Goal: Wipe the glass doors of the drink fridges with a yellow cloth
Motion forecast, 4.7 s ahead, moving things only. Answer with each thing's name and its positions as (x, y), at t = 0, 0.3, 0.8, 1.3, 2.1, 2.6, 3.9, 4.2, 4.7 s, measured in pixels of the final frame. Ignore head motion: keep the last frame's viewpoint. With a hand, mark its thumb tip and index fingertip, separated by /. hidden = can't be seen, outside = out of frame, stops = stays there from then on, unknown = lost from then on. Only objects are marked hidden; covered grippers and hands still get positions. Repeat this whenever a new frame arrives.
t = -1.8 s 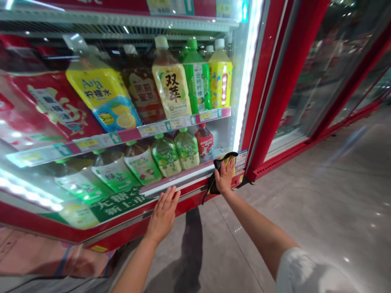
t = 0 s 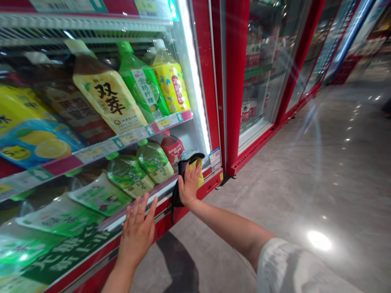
yellow and black cleaning cloth: (191, 173) (211, 170) (199, 166) (204, 161) (194, 170) (191, 175) (186, 178) (164, 194) (143, 187)
left hand: (153, 219)/(157, 200) (153, 218)/(158, 200) (156, 213)/(162, 195) (164, 214)/(170, 196) (161, 215)/(168, 196) (154, 220)/(159, 199) (126, 236)/(130, 215) (127, 237)/(129, 218) (112, 246)/(104, 231)
right hand: (181, 175)/(187, 162) (205, 165)/(210, 158) (191, 169)/(195, 156) (192, 165)/(197, 153) (185, 179)/(182, 168) (180, 183)/(175, 175) (176, 190)/(166, 186) (158, 206)/(142, 206) (139, 206)/(121, 201)

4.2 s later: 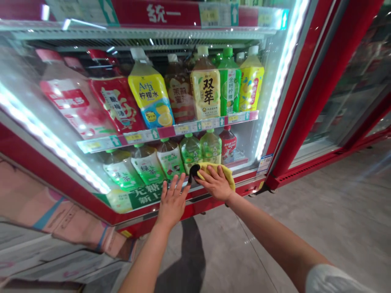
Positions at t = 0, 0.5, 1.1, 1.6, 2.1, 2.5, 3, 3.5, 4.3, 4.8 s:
yellow and black cleaning cloth: (213, 175) (203, 162) (193, 175) (180, 176) (166, 184) (164, 194) (150, 203) (134, 210) (113, 197) (92, 209)
left hand: (183, 196)/(192, 181) (173, 198)/(175, 184) (153, 207)/(149, 194) (137, 213)/(130, 200) (125, 222)/(111, 209) (120, 230)/(103, 215) (117, 242)/(97, 228) (110, 255)/(88, 241) (107, 257)/(82, 241) (122, 243)/(116, 225)
right hand: (206, 183)/(196, 177) (195, 176)/(186, 167) (182, 187)/(178, 176) (166, 189)/(164, 176) (154, 196)/(145, 185) (159, 202)/(140, 201) (142, 214)/(121, 217) (121, 226)/(102, 231) (104, 213)/(76, 216) (79, 223)/(50, 213)

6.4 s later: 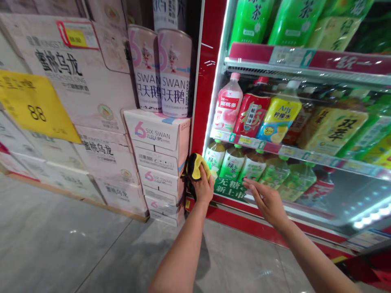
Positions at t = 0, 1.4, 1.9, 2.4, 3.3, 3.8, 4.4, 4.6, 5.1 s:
yellow and black cleaning cloth: (197, 171) (230, 164) (240, 171) (251, 169) (268, 163) (276, 171) (296, 174) (282, 176) (325, 177)
left hand: (210, 175)/(198, 165) (243, 172)/(239, 158) (251, 178)/(248, 165) (262, 178)/(261, 166) (281, 175)/(281, 162) (288, 185)/(290, 174) (303, 190)/(309, 185) (295, 190)/(297, 185) (321, 188)/(341, 173)
right hand: (250, 188)/(242, 183) (275, 194)/(268, 193) (288, 195)/(280, 194) (300, 197)/(293, 197) (318, 200)/(313, 205) (345, 198)/(338, 208) (347, 200)/(337, 210) (356, 203)/(344, 213) (332, 198)/(327, 193)

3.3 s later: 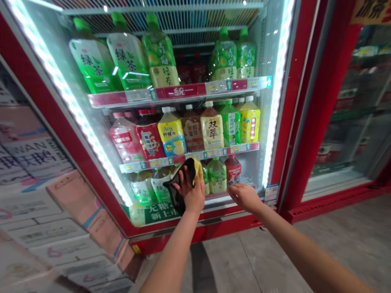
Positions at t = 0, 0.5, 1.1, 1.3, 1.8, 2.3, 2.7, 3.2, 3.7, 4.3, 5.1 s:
yellow and black cleaning cloth: (185, 179) (198, 182) (213, 176) (203, 183) (223, 173) (219, 182) (231, 187) (220, 178) (212, 187) (221, 176) (246, 186)
left hand: (199, 184)/(196, 173) (210, 189)/(210, 178) (221, 187)/(225, 180) (216, 190)/(218, 185) (225, 182)/(229, 165) (211, 190)/(216, 178) (222, 178)/(218, 179) (226, 184)/(232, 170) (220, 191)/(233, 182) (233, 185)/(244, 171) (254, 192)/(262, 189)
right hand: (228, 192)/(230, 197) (242, 181)/(243, 190) (244, 182)/(245, 191) (249, 182)/(249, 191) (234, 186)/(231, 183) (231, 183)/(226, 182) (243, 167)/(240, 164) (235, 183)/(224, 179) (266, 183)/(255, 176) (271, 183)/(263, 177) (279, 181)/(275, 168)

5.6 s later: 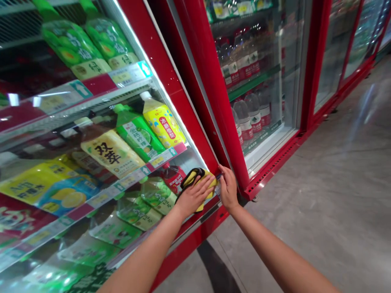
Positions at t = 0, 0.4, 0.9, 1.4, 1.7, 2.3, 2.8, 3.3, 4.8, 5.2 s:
yellow and black cleaning cloth: (198, 186) (204, 176) (193, 159) (179, 163) (184, 166) (156, 204) (150, 212) (156, 231) (88, 268) (80, 290)
left hand: (205, 195)/(215, 185) (210, 187)/(222, 176) (206, 173)/(214, 157) (198, 171)/(201, 153) (197, 177)/(203, 162) (179, 202)/(177, 185) (165, 216)/(167, 202) (166, 232)/(170, 221) (114, 257)/(103, 243) (109, 267)/(88, 259)
right hand: (223, 176)/(219, 165) (228, 171)/(223, 161) (230, 166)/(225, 157) (218, 165)/(212, 153) (212, 163)/(208, 149) (196, 182)/(190, 169) (172, 178)/(151, 171) (157, 201)/(130, 201) (111, 251)/(70, 261) (101, 259)/(61, 268)

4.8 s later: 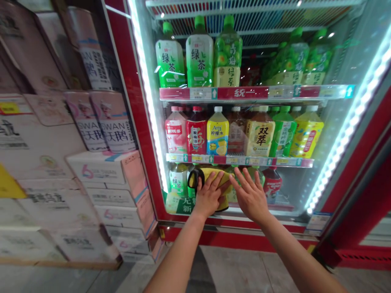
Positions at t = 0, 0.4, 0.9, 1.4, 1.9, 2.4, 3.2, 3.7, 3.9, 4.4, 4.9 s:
yellow and black cleaning cloth: (210, 186) (199, 194) (184, 186) (165, 187) (163, 170) (163, 170) (182, 172) (190, 162) (214, 171) (227, 169) (254, 171)
left hand: (221, 192)/(227, 179) (213, 195)/(212, 181) (196, 185)/(192, 170) (171, 181)/(156, 174) (168, 162)/(151, 156) (170, 164)/(153, 158) (196, 169)/(184, 157) (207, 158)/(193, 144) (228, 174)/(229, 159) (237, 174)/(243, 159) (259, 179)/(277, 167)
right hand: (239, 188)/(228, 176) (230, 188)/(218, 176) (214, 192)/(203, 180) (209, 195)/(197, 183) (207, 197)/(195, 186) (212, 190)/(202, 177) (232, 185)/(223, 172) (258, 180)/(248, 169) (261, 179)/(251, 169) (273, 177)/(265, 165) (292, 177)/(287, 165)

